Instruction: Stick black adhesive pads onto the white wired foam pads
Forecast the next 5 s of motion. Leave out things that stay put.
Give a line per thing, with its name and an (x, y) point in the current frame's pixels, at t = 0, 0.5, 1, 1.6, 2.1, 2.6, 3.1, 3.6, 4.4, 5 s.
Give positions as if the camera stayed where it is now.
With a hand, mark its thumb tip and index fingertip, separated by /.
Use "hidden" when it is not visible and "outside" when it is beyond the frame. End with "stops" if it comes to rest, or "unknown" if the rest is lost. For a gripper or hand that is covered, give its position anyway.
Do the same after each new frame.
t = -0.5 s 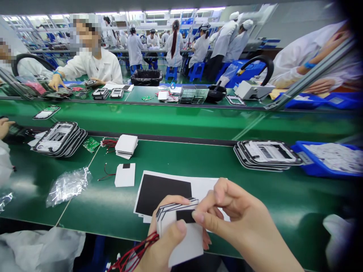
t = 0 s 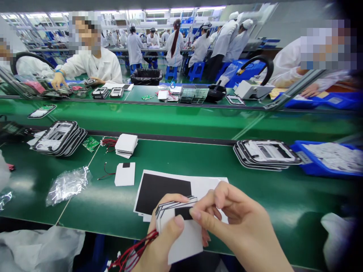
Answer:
stack of white wired foam pads: (179, 230) (176, 225) (171, 215) (161, 206) (141, 206) (129, 209) (127, 213) (127, 221) (136, 201) (169, 186)
white wired foam pad: hidden hidden hidden (166, 206) (155, 188) (108, 179) (118, 162) (125, 173) stops
black adhesive pad: (184, 213) (180, 207) (176, 201) (167, 188) (153, 175) (104, 170) (117, 151) (125, 164) stops
left hand: (182, 215)/(182, 201) (179, 209)/(181, 197) (178, 204)/(178, 193) (167, 196)/(164, 179) (145, 198)/(145, 182) (133, 205)/(141, 197) (124, 213)/(135, 193) (123, 213)/(136, 194) (135, 194)/(135, 179) (169, 182)/(162, 171)
right hand: (191, 205)/(221, 213) (187, 200)/(211, 216) (179, 196)/(198, 204) (166, 200)/(161, 182) (156, 205)/(148, 168) (110, 198)/(106, 172) (118, 181)/(117, 158) (125, 188)/(123, 172) (201, 176)/(199, 179) (192, 185)/(188, 188)

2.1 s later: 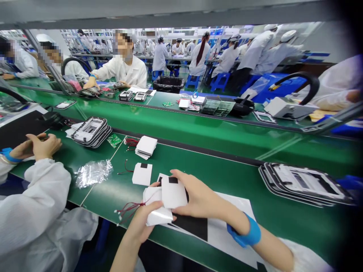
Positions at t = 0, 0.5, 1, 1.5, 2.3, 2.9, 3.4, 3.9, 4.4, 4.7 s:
stack of white wired foam pads: (157, 207) (146, 207) (144, 211) (143, 218) (154, 201) (186, 194) (185, 196) (189, 199) (219, 244) (216, 246)
white wired foam pad: (174, 193) (136, 175) (143, 161) (142, 173) stops
black adhesive pad: (173, 180) (132, 166) (143, 151) (143, 164) (146, 165) stops
black adhesive pad: hidden hidden hidden hidden hidden (203, 196) (204, 197) (219, 192) (234, 245) (229, 244)
left hand: (163, 200)/(162, 185) (150, 205)/(157, 198) (141, 210)/(152, 194) (140, 210)/(152, 194) (154, 194)/(153, 180) (186, 190)/(179, 177) (184, 192)/(178, 181) (189, 193)/(182, 180) (231, 248)/(219, 213) (228, 250)/(219, 221)
right hand: (174, 210)/(168, 172) (138, 193)/(134, 168) (142, 178)/(143, 157) (141, 187)/(141, 171) (222, 191)/(219, 194) (209, 199)/(204, 201) (211, 198)/(209, 200) (223, 193)/(224, 197) (243, 240)/(249, 256) (237, 236)/(259, 246)

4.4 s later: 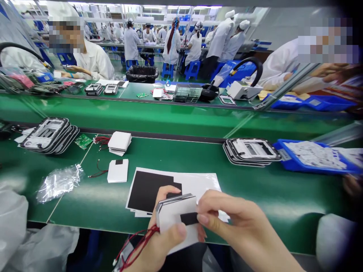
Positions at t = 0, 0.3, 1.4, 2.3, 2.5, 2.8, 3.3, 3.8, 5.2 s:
stack of white wired foam pads: (177, 222) (174, 225) (173, 224) (172, 226) (172, 226) (172, 224) (171, 223) (166, 217) (142, 205)
black adhesive pad: (189, 218) (185, 219) (178, 210) (177, 211) (176, 211) (176, 210) (174, 207) (169, 207) (155, 188)
left hand: (184, 223)/(181, 194) (182, 225)/(180, 201) (178, 214)/(181, 195) (175, 214)/(178, 195) (178, 215)/(179, 203) (179, 212)/(180, 203) (176, 209)/(176, 201) (174, 209)/(173, 199) (149, 204)/(147, 180)
right hand: (196, 213)/(200, 224) (191, 211)/(208, 214) (184, 200)/(211, 209) (184, 201)/(212, 210) (184, 201)/(212, 211) (184, 201)/(211, 212) (182, 203)/(205, 216) (174, 200)/(191, 210) (158, 218)/(155, 185)

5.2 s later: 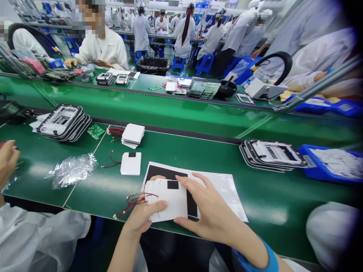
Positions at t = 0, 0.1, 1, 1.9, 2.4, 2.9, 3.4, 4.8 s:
stack of white wired foam pads: (161, 201) (159, 200) (138, 207) (171, 186) (178, 186) (176, 187) (192, 204) (190, 219)
white wired foam pad: (172, 200) (171, 199) (130, 161) stops
black adhesive pad: (173, 184) (172, 184) (131, 152) stops
black adhesive pad: hidden hidden hidden hidden (192, 184) (194, 188) (213, 191) (198, 209)
left hand: (169, 201)/(163, 176) (166, 199)/(161, 174) (135, 209)/(142, 181) (165, 173)/(168, 171) (177, 176)/(174, 172) (174, 177)/(171, 171) (189, 196)/(188, 181) (192, 212)/(192, 199)
right hand: (177, 215)/(177, 182) (177, 214)/(175, 181) (134, 171)/(132, 152) (200, 186)/(196, 183) (201, 183)/(197, 186) (204, 186)/(201, 191) (218, 194)/(223, 196) (205, 199)/(228, 198)

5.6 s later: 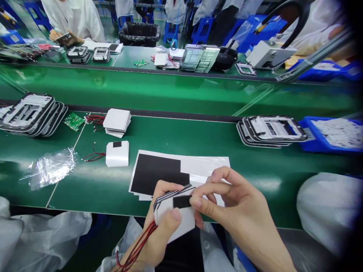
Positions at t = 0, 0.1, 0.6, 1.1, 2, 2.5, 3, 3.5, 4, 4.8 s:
stack of white wired foam pads: (175, 214) (174, 214) (173, 212) (172, 210) (171, 208) (170, 203) (165, 201) (151, 198) (143, 191) (134, 187)
white wired foam pad: hidden hidden hidden hidden hidden hidden (167, 202) (154, 199) (163, 183) (114, 155)
black adhesive pad: (182, 202) (182, 201) (180, 200) (178, 198) (177, 196) (175, 192) (168, 185) (155, 180) (161, 169) (114, 146)
left hand: (181, 208)/(183, 192) (182, 208)/(183, 192) (180, 205)/(183, 192) (180, 205)/(181, 191) (180, 202)/(181, 189) (176, 194)/(177, 186) (173, 195)/(169, 180) (156, 190)/(158, 171) (147, 190)/(144, 168) (135, 182)/(139, 165)
right hand: (190, 189)/(214, 188) (190, 188)/(213, 188) (188, 191)/(211, 189) (187, 190)/(211, 193) (184, 187)/(209, 189) (181, 185)/(204, 180) (176, 172)/(178, 172) (161, 217)/(152, 183) (172, 194)/(156, 165) (122, 167)/(121, 148)

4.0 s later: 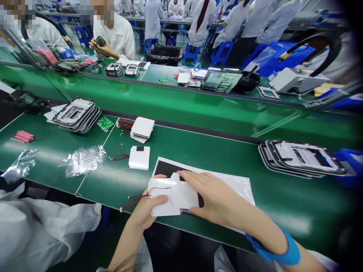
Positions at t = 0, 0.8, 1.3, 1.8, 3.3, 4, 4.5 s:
stack of white wired foam pads: (163, 196) (154, 191) (177, 184) (182, 182) (211, 232) stops
white wired foam pad: (185, 192) (139, 157) (142, 157) stops
black adhesive pad: (183, 178) (140, 149) stops
black adhesive pad: hidden hidden hidden (205, 190) (224, 227) (217, 221) (216, 219)
left hand: (170, 196)/(164, 175) (156, 186)/(159, 171) (179, 178)/(172, 164) (185, 177)/(174, 163) (223, 229)/(213, 206) (221, 221)/(220, 210) (221, 223)/(217, 211)
right hand: (192, 205)/(178, 174) (145, 169)/(145, 152) (210, 192)/(204, 188) (213, 190)/(211, 195) (237, 221)/(261, 198) (227, 215)/(236, 189) (225, 213)/(235, 192)

